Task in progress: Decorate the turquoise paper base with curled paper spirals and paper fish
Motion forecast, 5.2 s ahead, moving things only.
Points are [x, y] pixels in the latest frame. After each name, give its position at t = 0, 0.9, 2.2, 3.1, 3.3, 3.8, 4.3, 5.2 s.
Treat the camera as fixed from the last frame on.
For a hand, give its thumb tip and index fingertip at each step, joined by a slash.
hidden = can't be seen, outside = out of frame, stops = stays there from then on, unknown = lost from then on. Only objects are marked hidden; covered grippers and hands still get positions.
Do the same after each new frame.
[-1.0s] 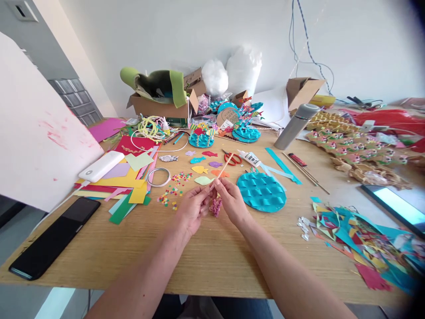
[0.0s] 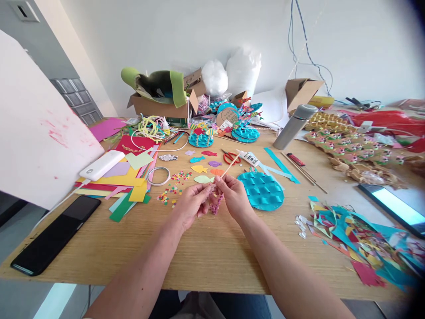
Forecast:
wooden skewer: [226, 173] [232, 176] [229, 207] stops
light pink paper spiral: [214, 188] [217, 189] [209, 183] [208, 183] stops
left hand: [217, 186]/[216, 193] [219, 192]/[217, 195] [212, 193]/[206, 176] [205, 186]/[205, 184] [207, 186]/[204, 183] [204, 186]/[204, 184] [201, 186]/[201, 185] [199, 185]/[198, 184]
right hand: [215, 176]/[216, 187] [234, 167]/[227, 177] [215, 181]/[214, 183] [212, 184]/[214, 182] [212, 185]/[213, 184] [211, 185]/[210, 185] [213, 185]/[212, 185] [212, 184]/[211, 182]

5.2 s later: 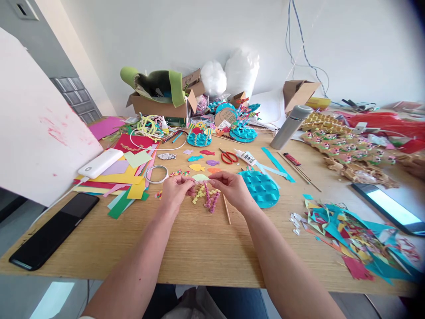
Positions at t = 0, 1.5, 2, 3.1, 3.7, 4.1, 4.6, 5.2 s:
light pink paper spiral: [202, 182] [203, 181] [203, 183] [202, 185] [203, 180] [205, 182] [207, 182] [212, 175]
left hand: [196, 182]/[195, 182] [208, 186]/[205, 183] [204, 181]/[203, 184] [198, 184]/[196, 188] [200, 190]/[198, 194] [204, 188]/[199, 193] [202, 189]/[200, 191] [209, 189]/[208, 187]
right hand: [208, 181]/[208, 180] [204, 184]/[203, 184] [204, 183]/[203, 185] [206, 186]/[208, 167] [200, 187]/[201, 190] [203, 188]/[202, 190] [199, 189]/[205, 192] [205, 186]/[210, 189]

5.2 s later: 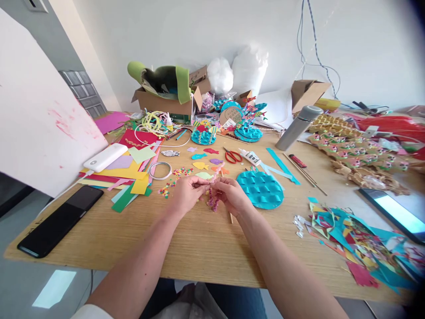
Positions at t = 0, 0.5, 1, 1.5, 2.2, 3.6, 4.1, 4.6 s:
light pink paper spiral: [216, 174] [217, 173] [214, 172] [212, 183] [209, 193] [213, 183] stops
left hand: [213, 187]/[212, 185] [211, 186]/[212, 190] [212, 179]/[211, 179] [216, 187]/[212, 190] [219, 190]/[215, 192] [217, 189]/[215, 190] [218, 193]/[216, 195] [218, 193]/[216, 196]
right hand: [209, 184]/[214, 187] [213, 186]/[217, 188] [206, 185]/[211, 189] [217, 173]/[216, 178] [211, 178]/[212, 186] [217, 171]/[214, 177] [216, 174]/[215, 183] [217, 173]/[214, 182]

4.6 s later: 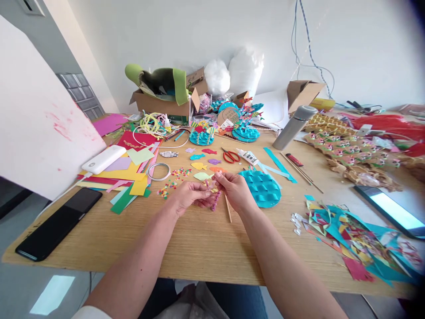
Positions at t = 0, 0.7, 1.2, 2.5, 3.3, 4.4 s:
light pink paper spiral: [212, 184] [213, 187] [216, 189] [214, 194] hidden hidden
left hand: [216, 192]/[214, 196] [204, 179]/[203, 181] [210, 194]/[204, 192] [173, 164]/[172, 162] [173, 164]/[174, 163] [186, 167]/[186, 167]
right hand: [215, 173]/[212, 182] [218, 177]/[222, 186] [218, 192]/[222, 190] [237, 161]/[238, 176] [205, 190]/[210, 199] [206, 186]/[207, 194]

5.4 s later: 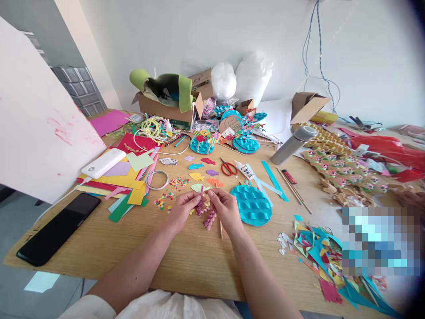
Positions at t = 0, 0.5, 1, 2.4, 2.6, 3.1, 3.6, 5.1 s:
purple paper spiral: [201, 198] [205, 202] [200, 212] [196, 200] [195, 201] [194, 201] [195, 201] [298, 205]
left hand: [204, 197]/[205, 202] [209, 202]/[209, 205] [209, 204]/[208, 210] [197, 191]/[198, 191] [198, 191]/[198, 193] [197, 191]/[197, 194] [196, 191]/[196, 197] [217, 194]/[223, 192]
right hand: [208, 191]/[204, 195] [205, 193]/[205, 198] [206, 194]/[208, 201] [195, 207]/[197, 213] [196, 207]/[196, 210] [198, 207]/[194, 211] [199, 207]/[195, 211] [285, 210]/[287, 213]

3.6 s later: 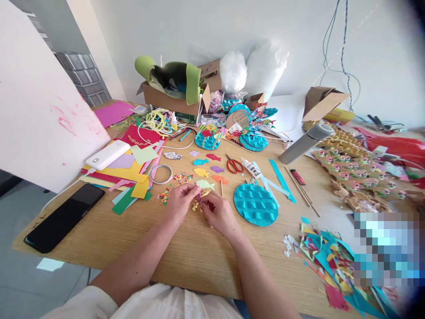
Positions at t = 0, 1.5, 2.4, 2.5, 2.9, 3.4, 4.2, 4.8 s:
turquoise woven paper base: [256, 205] [256, 205] [264, 204] [266, 204] [217, 215] [168, 249] [168, 239] [169, 240]
purple paper spiral: [200, 198] [308, 207] [310, 212] [316, 215] [272, 235] [206, 256] [204, 242] [184, 236]
left hand: [202, 188]/[201, 193] [224, 192]/[229, 190] [239, 187]/[239, 187] [237, 187]/[237, 186] [177, 216]/[181, 202] [122, 256]/[130, 240] [124, 247]/[135, 233] [148, 260]/[153, 254]
right hand: [203, 204]/[200, 208] [295, 213]/[296, 215] [296, 218]/[296, 218] [300, 220]/[300, 221] [262, 244]/[258, 244] [200, 269]/[199, 272] [199, 251]/[199, 256] [173, 244]/[176, 243]

